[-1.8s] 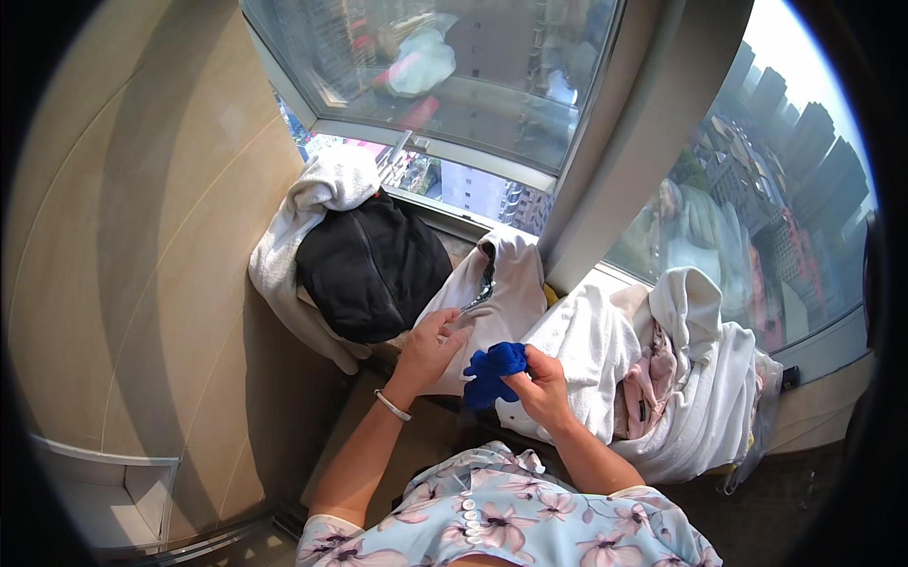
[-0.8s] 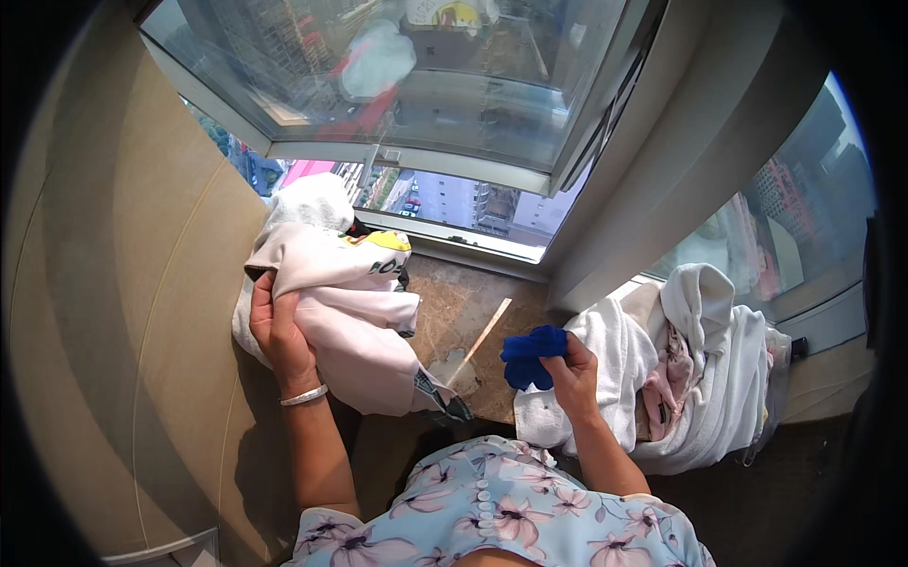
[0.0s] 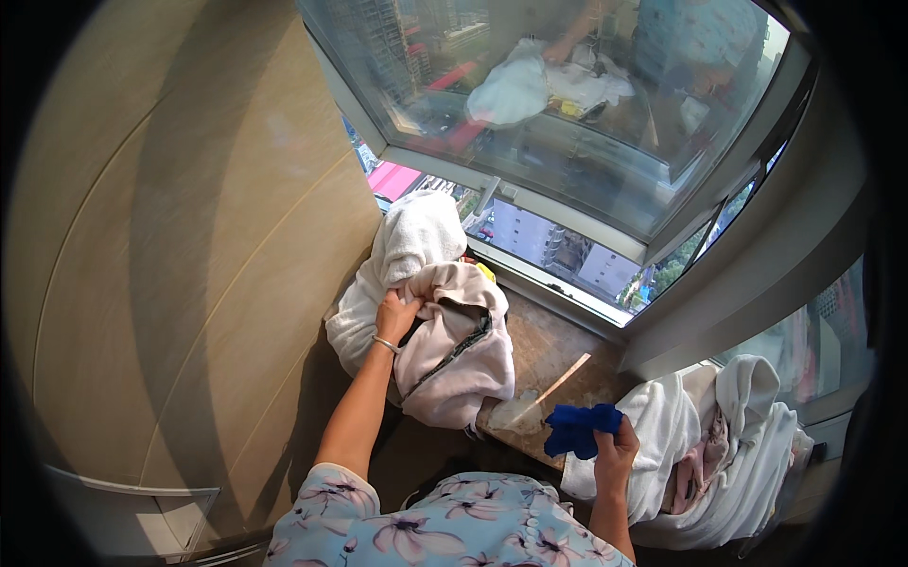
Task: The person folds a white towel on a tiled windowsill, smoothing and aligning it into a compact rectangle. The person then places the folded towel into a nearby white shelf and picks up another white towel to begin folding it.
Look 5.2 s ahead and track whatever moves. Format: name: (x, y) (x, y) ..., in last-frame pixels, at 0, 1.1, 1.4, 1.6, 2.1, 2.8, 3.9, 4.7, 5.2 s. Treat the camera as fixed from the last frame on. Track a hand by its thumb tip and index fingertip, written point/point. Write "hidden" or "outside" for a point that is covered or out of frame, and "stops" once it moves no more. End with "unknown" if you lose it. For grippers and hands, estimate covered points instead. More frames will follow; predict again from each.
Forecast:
blue cloth: (580, 428) (464, 364) (421, 340) (394, 289) (387, 263) stops
pale pink zippered garment: (454, 344) (648, 426) stops
white towel: (397, 255) (397, 255) (397, 255) (397, 255) (397, 255) (551, 341) (341, 397) outside outside
left hand: (421, 301)/(397, 289) (441, 381)/(447, 348) (386, 340)/(392, 336) (356, 292)/(352, 287) (408, 286)/(399, 267) (498, 383)/(484, 357) (169, 425)/(135, 369) outside/(373, 562) outside
right hand: (598, 427)/(598, 416) (474, 360)/(473, 345) (432, 329)/(440, 315) (418, 280)/(429, 263) (478, 379)/(479, 363) (543, 449)/(550, 426) (578, 431)/(586, 411) outside/(397, 541) outside

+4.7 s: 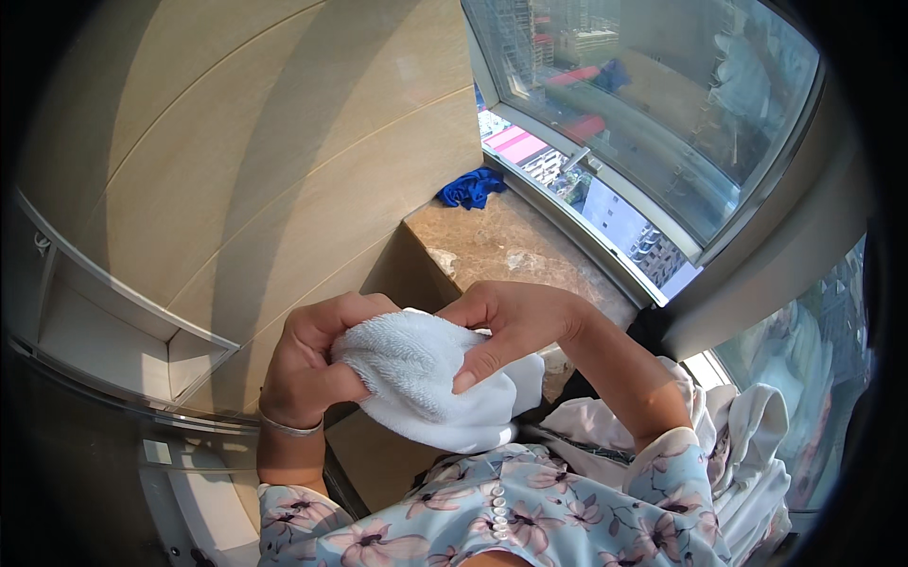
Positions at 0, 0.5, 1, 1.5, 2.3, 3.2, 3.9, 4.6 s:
white towel: (433, 380) (150, 444) (216, 379) (201, 436) (332, 411) (290, 488) (304, 474) (252, 507)
left hand: (364, 386)/(390, 331) (332, 471)/(336, 426) (326, 450)/(328, 445) (257, 408)/(265, 384) (393, 423)/(385, 409) (338, 433)/(345, 427) (335, 437)/(329, 429) (329, 437)/(331, 416)
right hand: (452, 395)/(410, 359) (194, 394)/(182, 361) (166, 165)/(202, 104) (312, 379)/(323, 329) (317, 392)/(310, 362) (379, 425)/(358, 373) (362, 418)/(364, 410) (340, 442)/(312, 426)

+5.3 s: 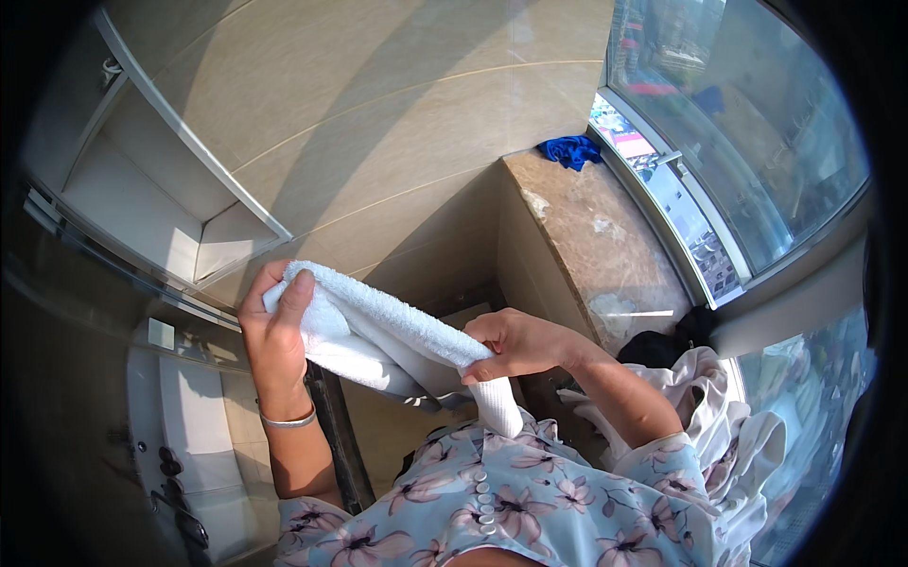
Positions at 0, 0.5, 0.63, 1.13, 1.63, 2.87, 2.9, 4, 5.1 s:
white towel: (390, 340) (404, 318) (403, 308) (374, 330) (391, 327) (401, 376) (402, 377) (481, 280) (395, 358)
left hand: (303, 273)/(306, 270) (291, 268)/(293, 262) (275, 261)/(278, 249) (317, 283)/(324, 253) (305, 297)/(351, 256) (375, 344)/(370, 340) (378, 346)/(372, 341) (420, 424)/(414, 406) (236, 346)/(229, 338)
right hand: (467, 381)/(468, 355) (513, 295)/(506, 287) (505, 251)/(493, 245) (345, 285)/(352, 266) (371, 334)/(375, 285) (412, 306)/(392, 323) (412, 307)/(392, 324) (568, 99)/(537, 77) (590, 274)/(579, 269)

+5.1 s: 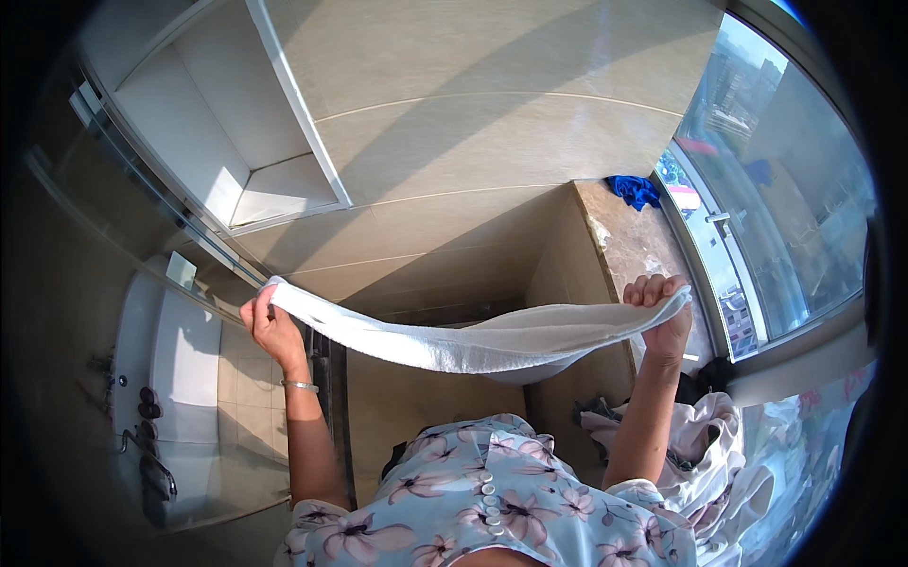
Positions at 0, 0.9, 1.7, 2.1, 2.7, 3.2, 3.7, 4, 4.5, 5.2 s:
white towel: (475, 343) (452, 335) (441, 343) (440, 310) (458, 341) (457, 337) (453, 341) (456, 338) (481, 344) (490, 338)
left hand: (278, 299)/(273, 288) (391, 209)/(402, 204) (447, 232)/(462, 238) (463, 239)/(476, 239) (459, 237)/(474, 235) (450, 251)/(457, 256) (455, 278)/(453, 271) (456, 278)/(462, 272) (463, 318)/(447, 314) (396, 324)/(397, 319)
right hand: (670, 298)/(661, 293) (531, 489)/(486, 481) outside/(289, 559) (375, 450)/(353, 433) (460, 297)/(438, 277) (475, 275)/(455, 237) (477, 281)/(473, 248) (484, 271)/(487, 255) (495, 314)/(499, 302) (568, 309)/(567, 301)

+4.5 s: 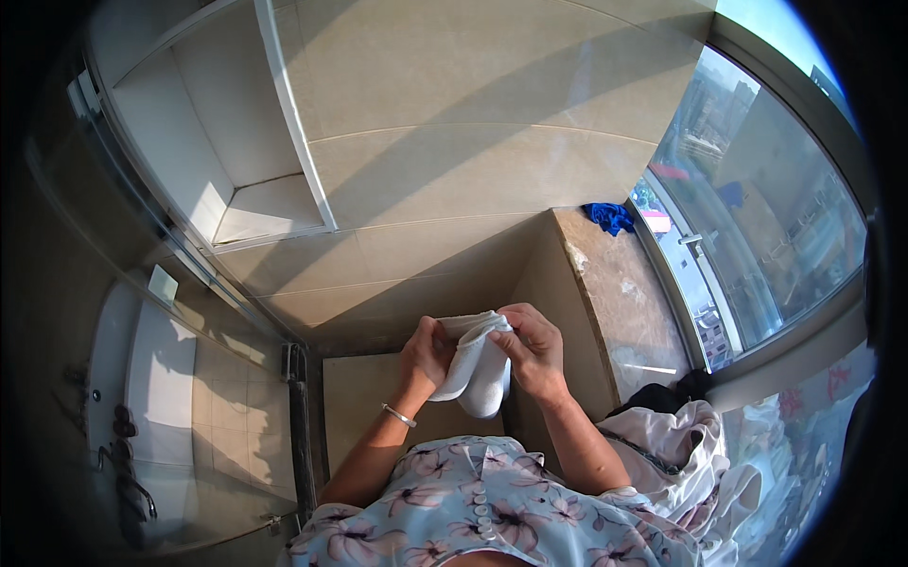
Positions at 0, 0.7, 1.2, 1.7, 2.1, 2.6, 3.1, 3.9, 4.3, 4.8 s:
white towel: (474, 363) (479, 358) (466, 364) (489, 352) (455, 388) (454, 410) (472, 406) (488, 423) (474, 425) (466, 399)
left hand: (453, 339)/(438, 335) (384, 346)/(384, 341) (378, 330)/(386, 326) (400, 322)/(401, 311) (349, 328)/(349, 323) (409, 315)/(413, 312) (423, 337)/(420, 326) (449, 435)/(462, 434) (440, 404)/(460, 403) (421, 332)/(429, 328)
right hand: (490, 332)/(493, 321) (554, 328)/(554, 321) (530, 358)/(531, 351) (596, 336)/(596, 331) (548, 440)/(546, 425) (500, 478)/(491, 457) (520, 473)/(520, 455) (524, 469)/(522, 450) (523, 470)/(517, 450) (519, 459)/(520, 439)

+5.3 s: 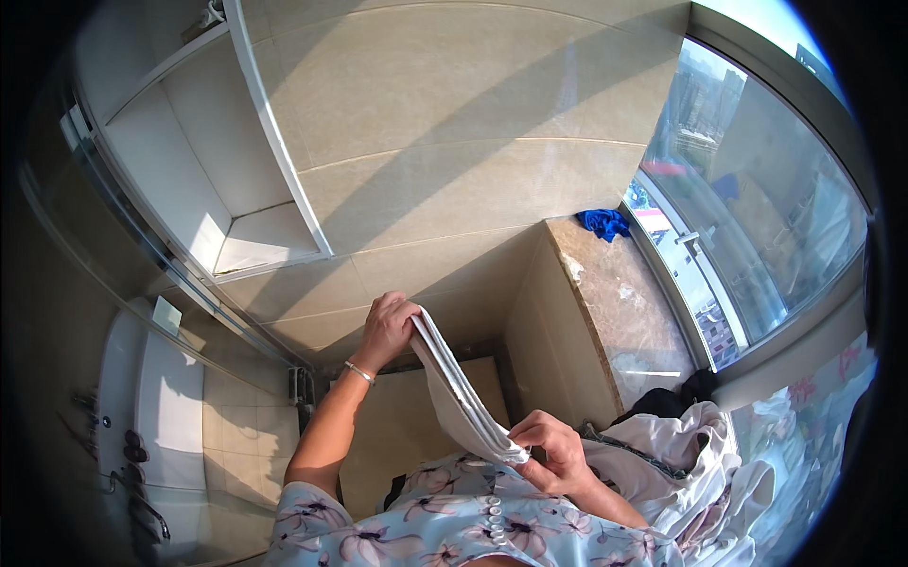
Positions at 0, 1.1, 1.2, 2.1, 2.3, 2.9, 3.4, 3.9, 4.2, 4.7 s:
white towel: (460, 394) (490, 396) (497, 388) (488, 338) (479, 351) (491, 398) (450, 373) (416, 366) (449, 380) (482, 371)
left hand: (410, 315)/(415, 312) (414, 350)/(416, 341) (406, 345)/(407, 336) (382, 308)/(379, 299) (363, 315)/(362, 301) (499, 368)/(486, 349) (468, 362)/(451, 336) (413, 327)/(390, 301) (444, 340)/(426, 315) (486, 379)/(476, 335)
right hand: (513, 463)/(513, 444) (548, 407)/(556, 392) (577, 382)/(583, 373) (603, 314)/(601, 308) (583, 319)/(579, 313) (497, 354)/(496, 345) (499, 390)/(494, 385) (465, 392)/(462, 379) (482, 381)/(487, 354) (488, 365)/(485, 347)

